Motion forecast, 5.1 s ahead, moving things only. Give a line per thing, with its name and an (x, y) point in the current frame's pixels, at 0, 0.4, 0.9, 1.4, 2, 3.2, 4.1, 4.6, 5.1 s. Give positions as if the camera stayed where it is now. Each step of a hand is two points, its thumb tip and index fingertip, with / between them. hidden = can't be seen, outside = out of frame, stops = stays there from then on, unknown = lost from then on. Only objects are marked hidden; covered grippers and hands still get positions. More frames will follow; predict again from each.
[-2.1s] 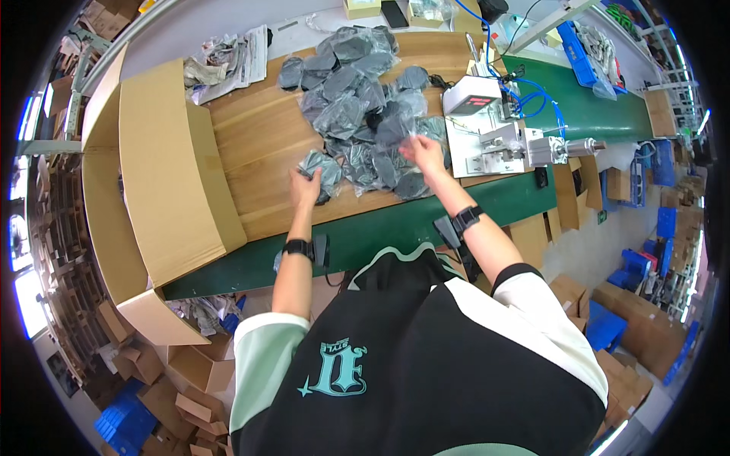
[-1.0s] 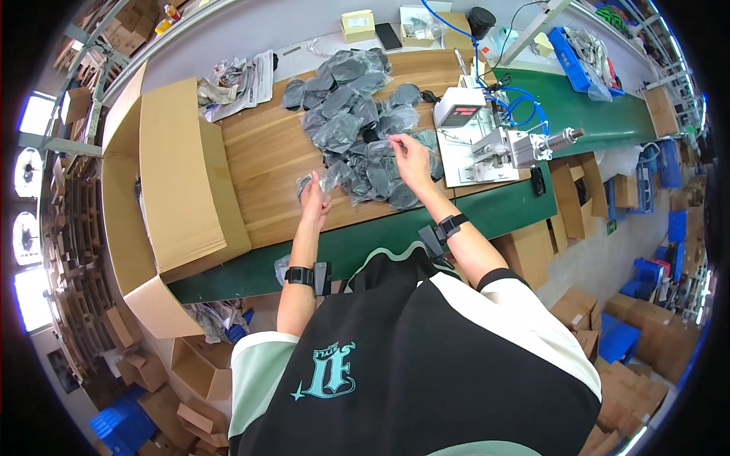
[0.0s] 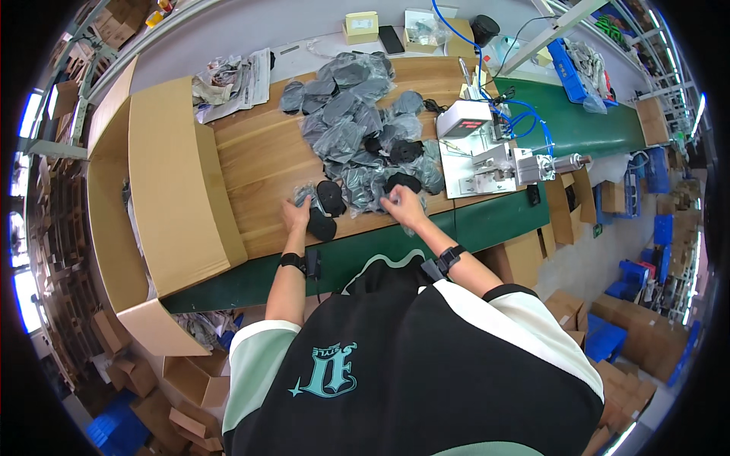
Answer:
crumpled clear plastic bags: (305, 197) (301, 177) (303, 196) (326, 197) (325, 235) (318, 223) (294, 202) (332, 225) (283, 186)
clear plastic parts bag: (405, 210) (392, 224) (388, 206) (419, 158) (423, 220) (351, 234) (373, 198) (384, 239) (385, 175)
left hand: (309, 197)/(289, 199) (301, 174)/(294, 180) (317, 189)/(311, 191) (345, 197)/(336, 198) (314, 217)/(312, 220) (318, 202)/(317, 196) (284, 194)/(293, 188) (341, 204)/(340, 202) (274, 176)/(281, 176)
right hand: (379, 200)/(392, 198) (376, 202)/(378, 212) (383, 178)/(383, 186) (414, 156)/(420, 156) (414, 202)/(424, 194) (336, 213)/(334, 203) (370, 200)/(371, 190) (373, 212)/(367, 215) (379, 177)/(382, 162)

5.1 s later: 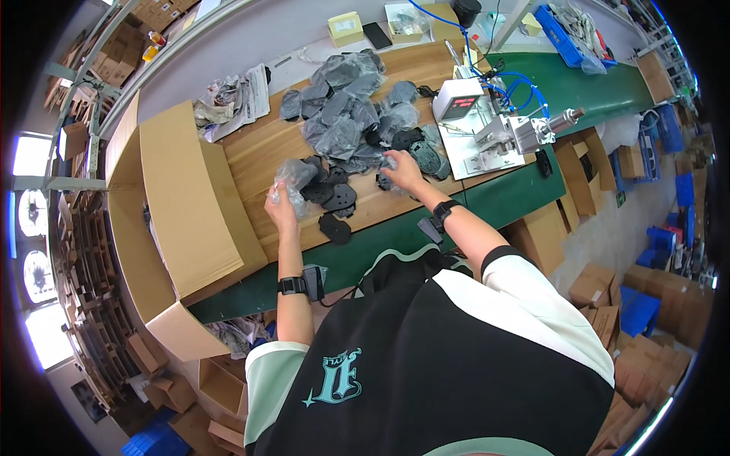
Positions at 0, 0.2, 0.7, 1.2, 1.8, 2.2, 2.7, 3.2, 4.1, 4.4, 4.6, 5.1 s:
crumpled clear plastic bags: (291, 188) (305, 204) (330, 214) (337, 155) (330, 168) (307, 193) (319, 212) (370, 221) (388, 244) (382, 243) (362, 239) (363, 237)
clear plastic parts bag: (390, 165) (394, 161) (403, 150) (406, 183) (367, 148) (341, 192) (346, 200) hidden hidden hidden hidden hidden
left hand: (281, 179)/(288, 179) (291, 189)/(295, 205) (325, 200)/(315, 191) (348, 157)/(328, 147) (343, 170)/(327, 162) (319, 191)/(300, 178) (313, 213)/(292, 202) (374, 226)/(363, 206) (396, 252)/(393, 220) (388, 251)/(383, 227) (367, 239)/(361, 229) (363, 232)/(352, 209)
right hand: (384, 168)/(386, 153) (374, 174)/(371, 151) (393, 149)/(394, 147) (401, 157)/(405, 160) (359, 156)/(356, 141) (332, 174)/(323, 169) (352, 181)/(347, 178) (372, 198)/(359, 203) (381, 208)/(360, 216) (378, 210)/(354, 221) (376, 205)/(348, 218) (357, 229)/(346, 229)

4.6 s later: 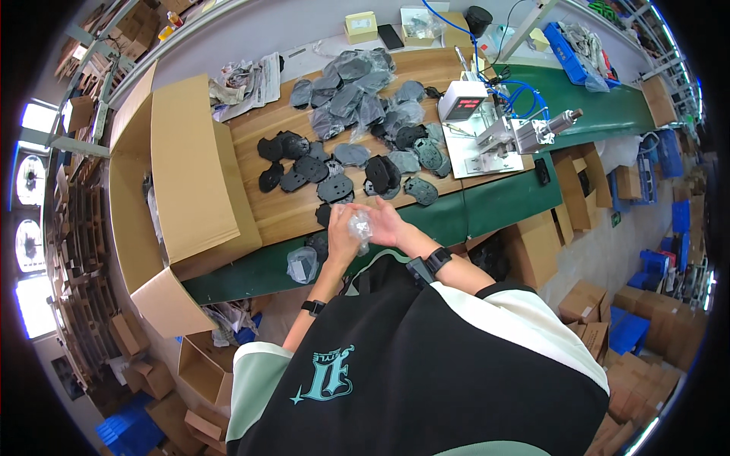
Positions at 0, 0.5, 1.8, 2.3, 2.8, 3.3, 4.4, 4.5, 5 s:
crumpled clear plastic bags: (359, 226) (361, 223) (359, 186) (338, 193) (309, 193) (293, 193) (306, 187) (310, 185) (337, 171)
small bag of gray plates: (351, 154) (351, 154) (346, 157) (345, 170) hidden hidden hidden hidden hidden
left hand: (365, 225)/(360, 214) (361, 218)/(352, 194) (357, 188)/(355, 182) (345, 181)/(339, 181) (315, 180)/(317, 181) (292, 185)/(296, 182) (311, 171)/(315, 172) (313, 171)/(317, 172) (340, 174)/(332, 158)
right hand: (375, 194)/(346, 205) (355, 214)/(345, 215) (360, 171)/(354, 149) (358, 173)/(356, 178) (405, 172)/(400, 152) (409, 174)/(414, 152) (365, 176)/(367, 154) (365, 175)/(366, 155) (422, 161)/(415, 151)

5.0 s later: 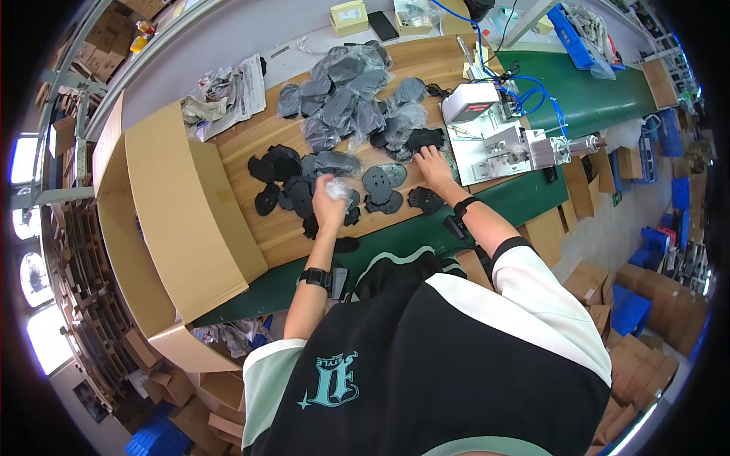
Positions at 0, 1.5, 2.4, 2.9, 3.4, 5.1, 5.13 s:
crumpled clear plastic bags: (338, 189) (309, 214) (349, 209) (316, 199) (309, 202) (351, 210) (351, 209)
clear bag of dark plates: (400, 141) (400, 141) (408, 162) (343, 188) (325, 181) hidden hidden
left hand: (342, 192)/(331, 175) (317, 203)/(311, 212) (357, 205)/(349, 187) (323, 185)/(322, 186) (311, 188)/(311, 194) (354, 210)/(351, 200) (354, 211)/(351, 201)
right hand: (426, 167)/(418, 157) (429, 152)/(430, 144) (425, 162)/(427, 155) (392, 175)/(401, 163) (403, 166)/(410, 156) (415, 109)/(435, 109) (416, 111)/(436, 110)

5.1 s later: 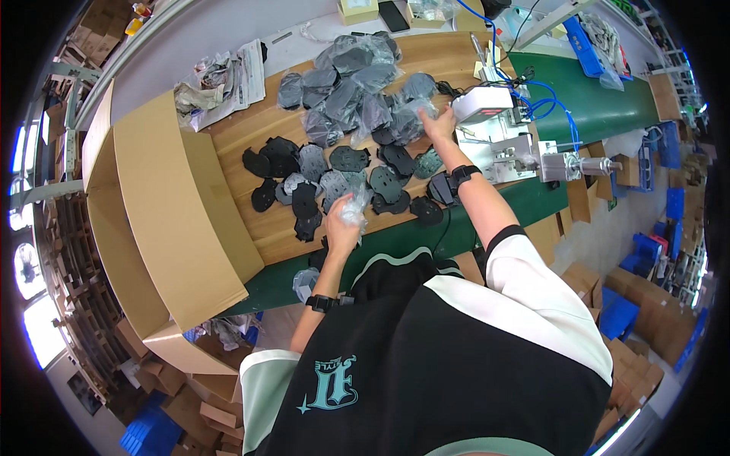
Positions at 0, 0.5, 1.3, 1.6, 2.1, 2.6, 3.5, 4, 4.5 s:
crumpled clear plastic bags: (354, 209) (367, 218) (356, 224) (348, 214) (352, 213) (337, 217) (328, 202) (352, 210) (327, 217)
clear bag of dark plates: (412, 119) (433, 137) hidden hidden hidden hidden hidden hidden hidden
clear bag of dark plates: (374, 113) (374, 113) (373, 116) (373, 117) (383, 186) (365, 208) hidden hidden hidden
clear bag of dark plates: hidden hidden hidden hidden (351, 137) (351, 137) (349, 147) (366, 193) hidden
left hand: (357, 211)/(354, 201) (369, 221)/(358, 196) (355, 223)/(351, 223) (354, 219)/(345, 213) (356, 206)/(346, 195) (340, 207)/(334, 201) (324, 198)/(314, 190) (367, 204)/(358, 198) (324, 215)/(320, 204)
right hand: (424, 109)/(445, 109) (438, 143)/(440, 142) (375, 140)/(385, 112) (375, 129)/(377, 114) (398, 189)/(395, 188) (381, 197)/(378, 202) (371, 158)/(368, 142) (376, 205)/(368, 198) (343, 137)/(359, 127)

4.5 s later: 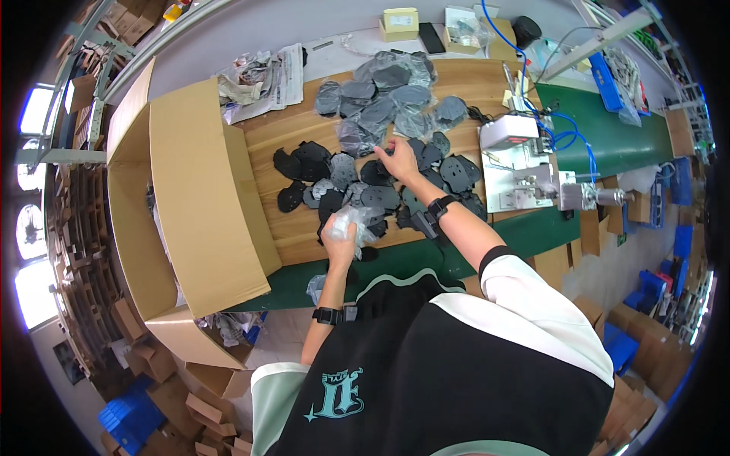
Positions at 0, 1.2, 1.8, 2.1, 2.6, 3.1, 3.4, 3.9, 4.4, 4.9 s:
crumpled clear plastic bags: (352, 225) (367, 231) (336, 218) (332, 216) (344, 218) (361, 232) (367, 237) (364, 233) (356, 223) (339, 211)
clear bag of dark plates: (358, 138) (387, 209) hidden hidden hidden hidden hidden hidden hidden hidden
large bag of gray plates: (376, 115) (376, 115) (378, 120) (382, 119) (392, 157) (398, 205) (392, 215) (386, 212) (375, 191) (407, 170)
left hand: (350, 222)/(347, 211) (372, 217)/(367, 212) (337, 205)/(333, 199) (330, 206)/(327, 203) (338, 214)/(333, 206) (361, 206)/(367, 201) (362, 207)/(370, 210) (361, 209)/(362, 206) (351, 202)/(350, 196) (337, 198)/(329, 195)
right hand: (375, 150)/(391, 141) (421, 192)/(421, 200) (384, 135)/(396, 135) (388, 133)/(398, 134) (414, 151)/(414, 156) (423, 197)/(424, 201) (417, 205)/(418, 208) (414, 201)/(408, 198) (411, 190)/(396, 188) (409, 171)/(409, 161)

